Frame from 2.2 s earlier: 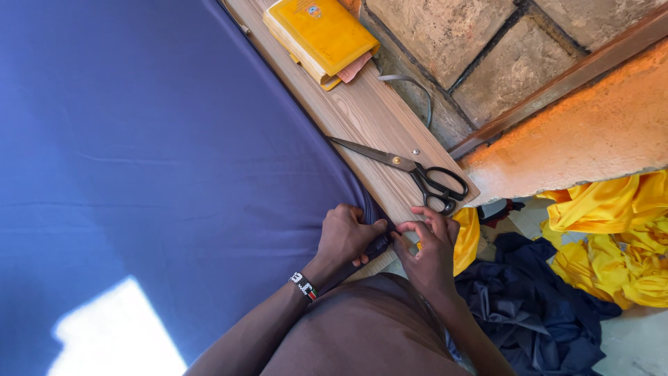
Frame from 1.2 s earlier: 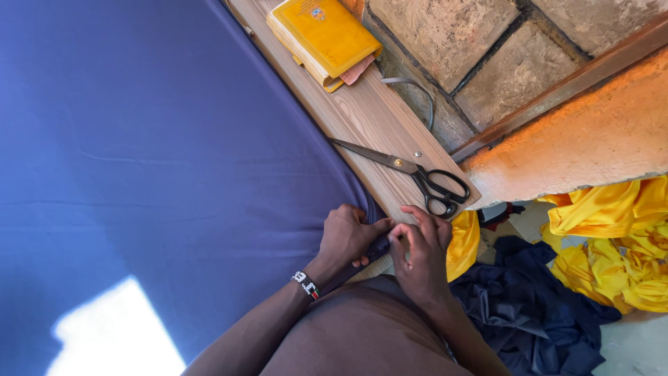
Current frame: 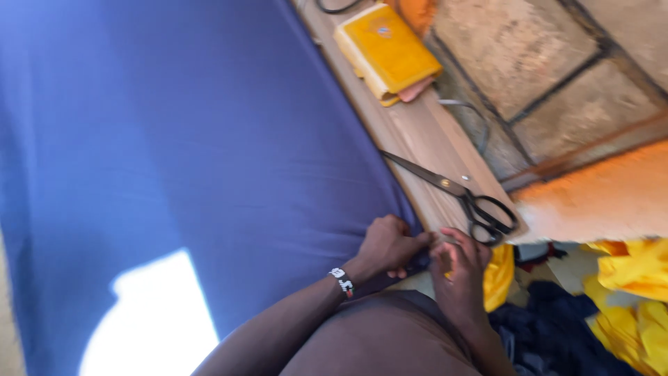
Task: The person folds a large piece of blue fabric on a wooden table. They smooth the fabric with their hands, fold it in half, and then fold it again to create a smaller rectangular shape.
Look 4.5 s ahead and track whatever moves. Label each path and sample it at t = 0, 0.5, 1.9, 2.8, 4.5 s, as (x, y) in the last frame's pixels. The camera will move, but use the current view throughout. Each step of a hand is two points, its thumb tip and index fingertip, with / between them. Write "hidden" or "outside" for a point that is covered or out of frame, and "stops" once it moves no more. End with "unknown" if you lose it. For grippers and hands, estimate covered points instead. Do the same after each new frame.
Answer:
large blue fabric: (177, 146) (176, 150) (180, 149) (137, 104) (134, 10)
left hand: (433, 232)/(409, 255) (413, 246)/(421, 234) outside (317, 143)/(273, 119) (344, 75)/(339, 52)
right hand: (435, 259)/(437, 258) (452, 239)/(446, 234) (382, 234)/(391, 196) (354, 215)/(358, 186) (396, 98)/(395, 87)

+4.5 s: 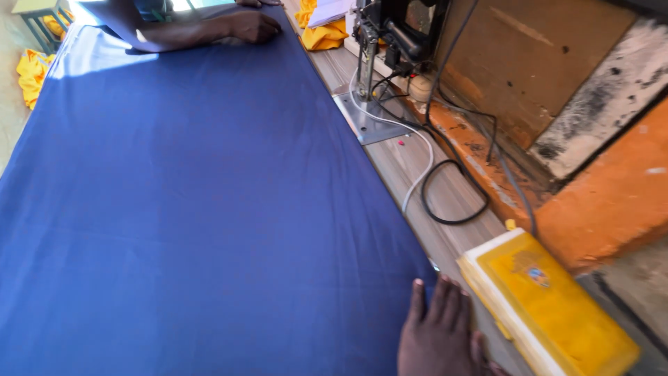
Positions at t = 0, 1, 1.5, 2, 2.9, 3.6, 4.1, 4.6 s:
large blue fabric: (193, 198) (204, 197) (200, 196) (193, 198) (222, 236) (162, 250) (165, 254) (171, 258)
left hand: (485, 337)/(469, 292) (449, 302)/(445, 288) (361, 149)/(348, 132) (361, 149)/(339, 129) (183, 245)/(149, 230) outside outside outside
right hand: (550, 367)/(543, 345) (334, 208)/(356, 168) (336, 210)/(359, 171) (335, 209)/(359, 172) (336, 208)/(355, 170) (326, 215)/(345, 182) (328, 213)/(347, 179) (336, 208)/(356, 172)

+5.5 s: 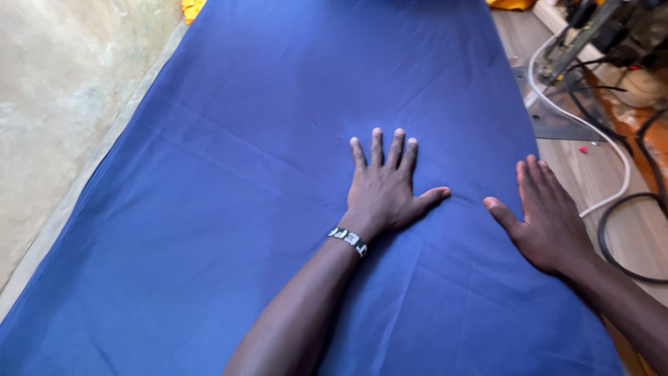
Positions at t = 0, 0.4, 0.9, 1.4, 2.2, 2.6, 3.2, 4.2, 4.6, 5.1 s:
large blue fabric: (308, 162) (312, 154) (311, 189) outside outside outside outside outside outside outside
left hand: (450, 192)/(412, 139) (456, 189)/(417, 143) (444, 203)/(429, 164) outside outside unknown
right hand: (490, 205)/(522, 166) (442, 234)/(476, 190) (444, 339)/(490, 280) outside outside outside outside outside outside outside

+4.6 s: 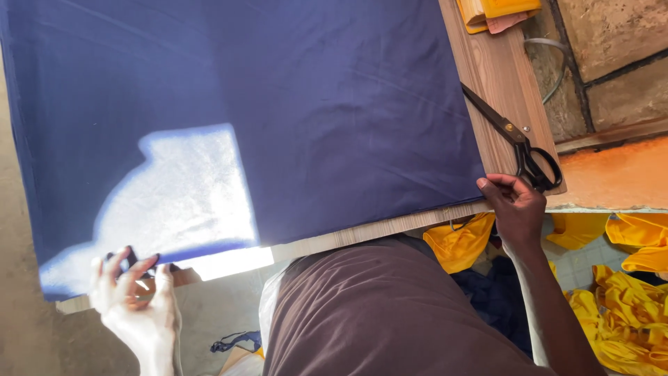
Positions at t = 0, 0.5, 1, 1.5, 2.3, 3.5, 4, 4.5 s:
large blue fabric: (235, 115) (276, 134) (267, 149) (272, 151) (277, 150) (278, 150) (275, 151) (271, 142)
left hand: (160, 265)/(154, 257) (95, 285)/(64, 298) (43, 279)/(67, 304) (39, 288)/(60, 286) (42, 285)/(47, 283) (42, 284)/(45, 274) (44, 284)/(50, 282) (227, 186)/(162, 169)
right hand: (483, 182)/(488, 178) (481, 174)/(492, 173) (476, 172)/(485, 181) (479, 169)/(487, 180) (481, 166)/(489, 174) (482, 165)/(488, 172) (477, 169)/(486, 176) (476, 172)/(489, 172)

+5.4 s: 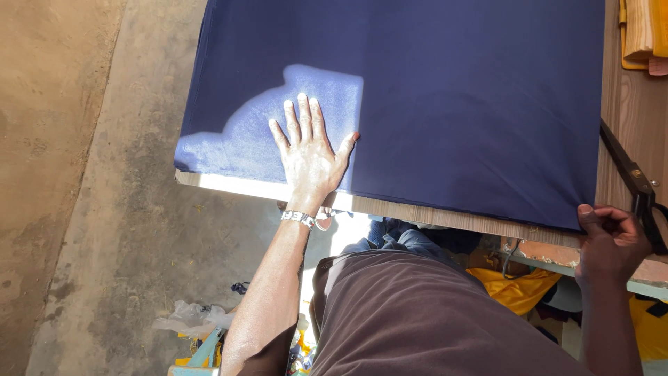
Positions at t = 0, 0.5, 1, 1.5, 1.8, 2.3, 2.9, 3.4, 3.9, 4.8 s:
left hand: (356, 132)/(312, 98) (356, 133)/(311, 98) (355, 132)/(311, 98) (355, 132)/(311, 97) (355, 133)/(311, 98) (356, 132)/(312, 98) (356, 133)/(312, 98) (356, 133)/(314, 98) (361, 133)/(317, 101) (351, 146)/(316, 111)
right hand: (582, 208)/(596, 214) (582, 206)/(595, 212) (581, 207)/(594, 211) (582, 207)/(594, 210) (583, 207)/(595, 210) (583, 207)/(596, 210) (584, 208)/(597, 210) (582, 210)/(592, 212) (523, 153)/(557, 132) (519, 156)/(557, 127)

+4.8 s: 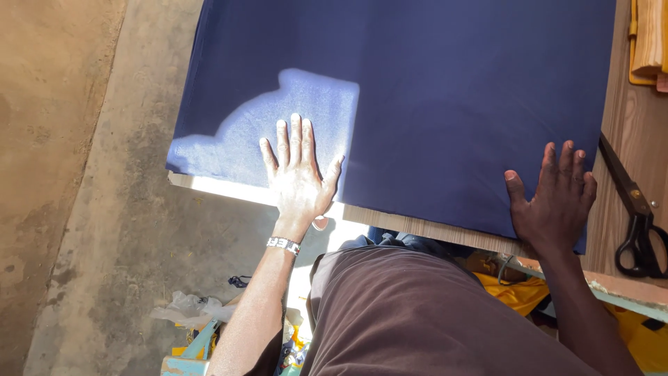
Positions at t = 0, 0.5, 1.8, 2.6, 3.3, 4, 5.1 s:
large blue fabric: (397, 99) (398, 92) (399, 92) (407, 46) (392, 42) (409, 34) (403, 68)
left hand: (340, 157)/(307, 119) (338, 157)/(305, 119) (339, 161)/(308, 122) (370, 95)/(328, 68) (270, 147)/(207, 146) (328, 112)/(287, 83) (366, 97)/(341, 63)
right hand: (511, 174)/(553, 145) (509, 174)/(550, 146) (433, 139)/(467, 103) (343, 172)/(339, 148) (335, 172)/(319, 137) (341, 175)/(329, 147) (336, 232)/(334, 193)

